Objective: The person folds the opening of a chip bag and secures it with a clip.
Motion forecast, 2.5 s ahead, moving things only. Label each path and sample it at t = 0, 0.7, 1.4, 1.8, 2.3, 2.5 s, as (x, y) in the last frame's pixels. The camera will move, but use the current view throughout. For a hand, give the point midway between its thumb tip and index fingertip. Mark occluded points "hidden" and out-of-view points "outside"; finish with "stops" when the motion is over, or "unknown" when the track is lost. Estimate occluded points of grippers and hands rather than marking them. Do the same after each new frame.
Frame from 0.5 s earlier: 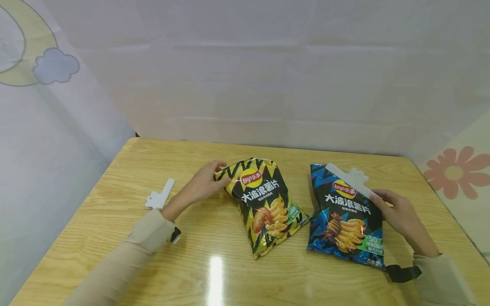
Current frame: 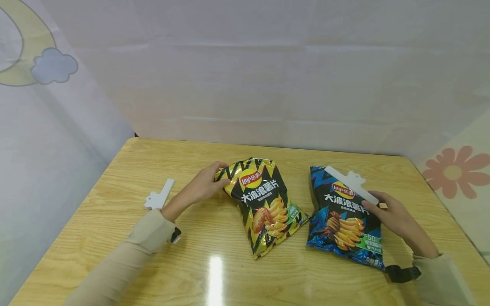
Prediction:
right hand: (373, 197) (371, 199) (351, 195) (343, 193) (333, 192) (331, 192)

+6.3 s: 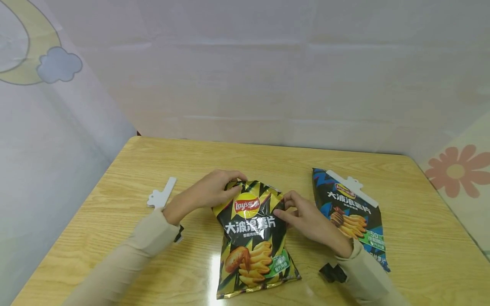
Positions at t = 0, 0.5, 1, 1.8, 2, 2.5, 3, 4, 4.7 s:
yellow and black chip bag: (252, 240) (251, 244) (250, 246) (253, 248) (253, 248) (253, 248) (253, 248) stops
left hand: (250, 186) (257, 191) (259, 193) (256, 193) (255, 196) (254, 198) (257, 193) (256, 199) (256, 199)
right hand: (282, 208) (279, 209) (277, 211) (281, 208) (282, 210) (279, 209) (278, 210) (272, 208) (271, 210)

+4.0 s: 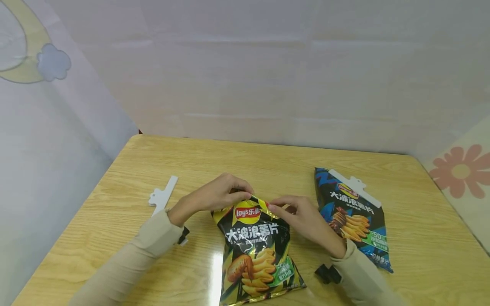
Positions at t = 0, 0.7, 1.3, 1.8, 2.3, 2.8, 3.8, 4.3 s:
left hand: (258, 199) (257, 199) (255, 198) (250, 194) (240, 192) (230, 188) (209, 184) (198, 184)

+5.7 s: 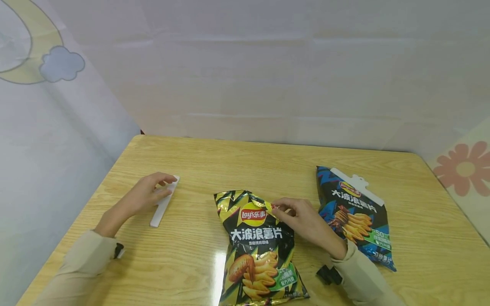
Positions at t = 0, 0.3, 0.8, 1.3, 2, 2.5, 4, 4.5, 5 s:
white bag clip: (165, 201) (165, 201) (165, 199) (165, 199) (174, 190) (179, 187) (197, 184) (217, 184) (227, 186)
left hand: (177, 186) (172, 190) (170, 193) (170, 191) (178, 182) (181, 179) (201, 175) (210, 174) (221, 176)

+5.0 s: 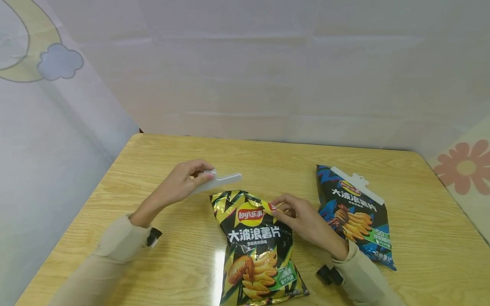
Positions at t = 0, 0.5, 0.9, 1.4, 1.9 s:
white bag clip: (214, 181) (223, 184) (230, 187) (235, 194) (236, 196)
left hand: (219, 175) (227, 177) (234, 180) (241, 186) (243, 187)

